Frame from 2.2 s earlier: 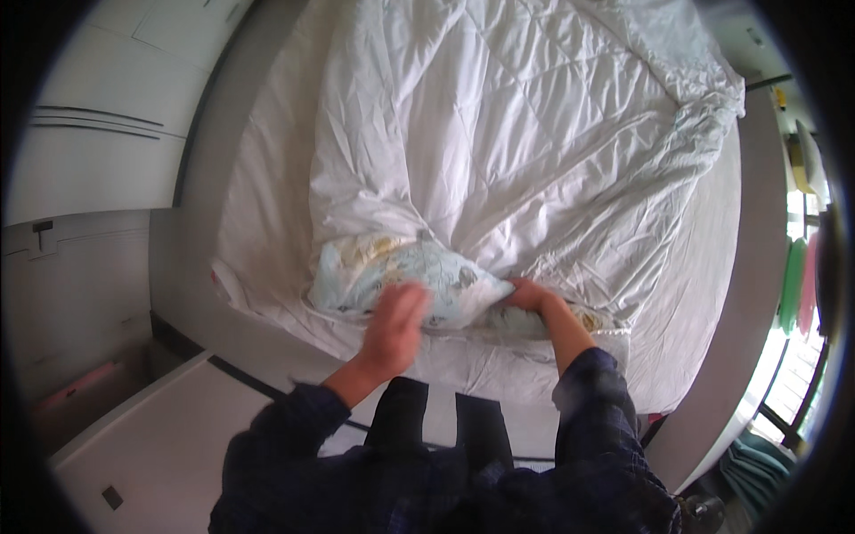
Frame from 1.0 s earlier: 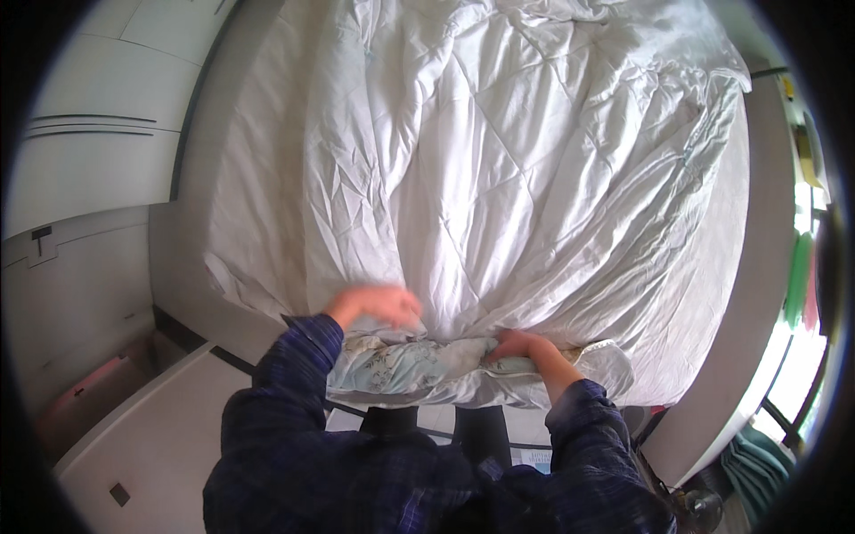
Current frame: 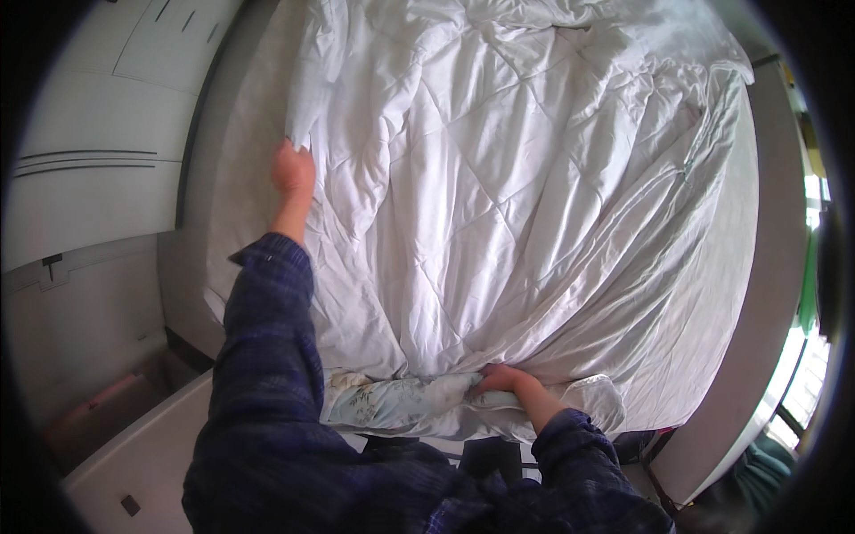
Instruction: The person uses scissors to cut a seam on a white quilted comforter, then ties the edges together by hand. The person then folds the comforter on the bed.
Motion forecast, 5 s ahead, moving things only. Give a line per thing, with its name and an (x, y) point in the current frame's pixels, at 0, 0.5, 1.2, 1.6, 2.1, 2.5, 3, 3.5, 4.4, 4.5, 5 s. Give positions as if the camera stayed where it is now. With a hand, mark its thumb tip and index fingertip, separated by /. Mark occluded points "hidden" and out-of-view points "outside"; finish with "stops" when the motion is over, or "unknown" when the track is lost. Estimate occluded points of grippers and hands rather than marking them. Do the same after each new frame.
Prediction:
white quilted comforter with pale blue floral cover: (488, 220) (512, 246) (485, 306) (484, 319) (505, 309) (520, 314) (481, 308) (473, 292) (511, 255) (514, 255) (522, 242)
left hand: (300, 146)/(293, 147) (491, 177)/(490, 135) (435, 379)/(433, 337) (441, 364)/(437, 356) (429, 342)/(429, 335) (436, 338)/(436, 335) (405, 335)/(401, 317) (302, 356)/(298, 338) (419, 354)/(410, 303) (405, 345)/(402, 296) (390, 248)/(404, 227)
right hand: (471, 395)/(475, 384) (470, 393)/(472, 374) (491, 368)/(493, 355) (453, 444)/(449, 432) (590, 419)/(582, 424) (582, 449)/(571, 456) (455, 368)/(469, 322) (479, 375)/(475, 356) (529, 345)/(556, 298) (540, 376)/(573, 328) (598, 327)/(606, 296)

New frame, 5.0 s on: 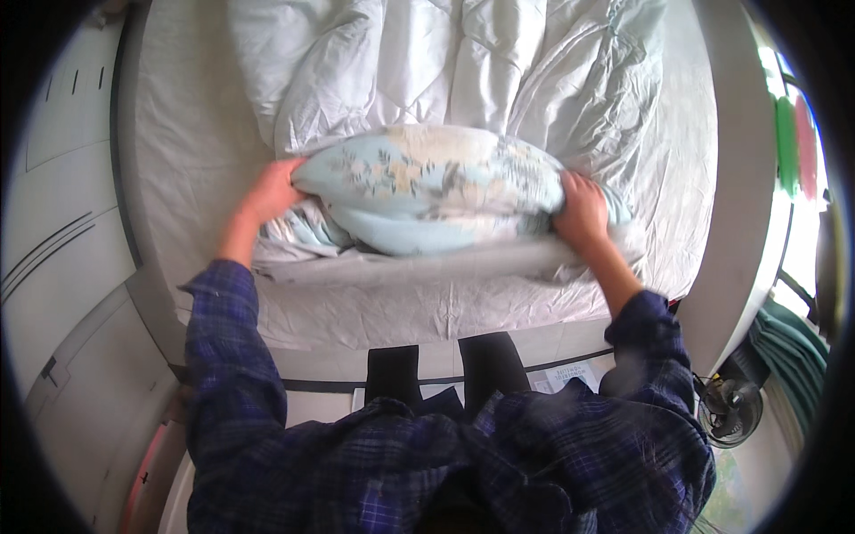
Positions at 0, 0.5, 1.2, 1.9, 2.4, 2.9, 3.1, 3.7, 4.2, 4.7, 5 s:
white quilted comforter with pale blue floral cover: (448, 140) (457, 105) (438, 188) (429, 229) (480, 237) (513, 256) (481, 213) (404, 223) (385, 211) (302, 234) (405, 159)
left hand: (314, 193)/(321, 168) (341, 229)/(318, 172) (325, 431)/(317, 419) (301, 264)/(304, 240) (523, 304)/(515, 271) (504, 226)/(510, 219) (498, 166)/(506, 145) (304, 357)/(268, 329) (299, 355)/(289, 334) (239, 341)/(233, 324) (240, 291)/(232, 277)
right hand: (562, 208)/(561, 174) (550, 172)/(550, 163) (510, 400)/(512, 390) (509, 269)/(517, 267) (550, 314)/(560, 316) (569, 368)/(573, 369) (557, 361)/(559, 351) (374, 307)/(331, 272) (382, 279)/(348, 239) (355, 151)/(345, 126) (362, 106)/(344, 84)

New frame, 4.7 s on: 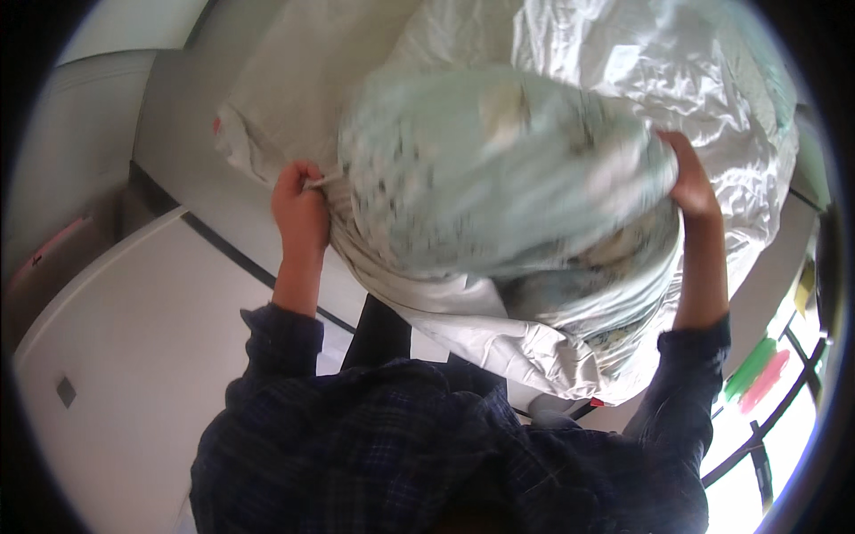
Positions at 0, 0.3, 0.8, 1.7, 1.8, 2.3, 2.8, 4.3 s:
white quilted comforter with pale blue floral cover: (534, 174) (553, 170) (559, 195) (582, 185) (583, 181) (558, 214) (589, 188) (628, 228)
left hand: (309, 194)/(318, 173) (325, 145)/(326, 125) (352, 266)/(338, 263) (449, 91)/(458, 35) (436, 95)/(440, 65) (360, 161)/(373, 146) (550, 230)/(569, 190) (688, 271)/(695, 266)
right hand: (638, 180)/(620, 148) (599, 127)/(604, 104) (515, 372)/(513, 361) (625, 290)/(640, 272) (625, 303)/(630, 287) (599, 343)/(594, 338) (635, 272)/(634, 263) (588, 390)/(591, 381)

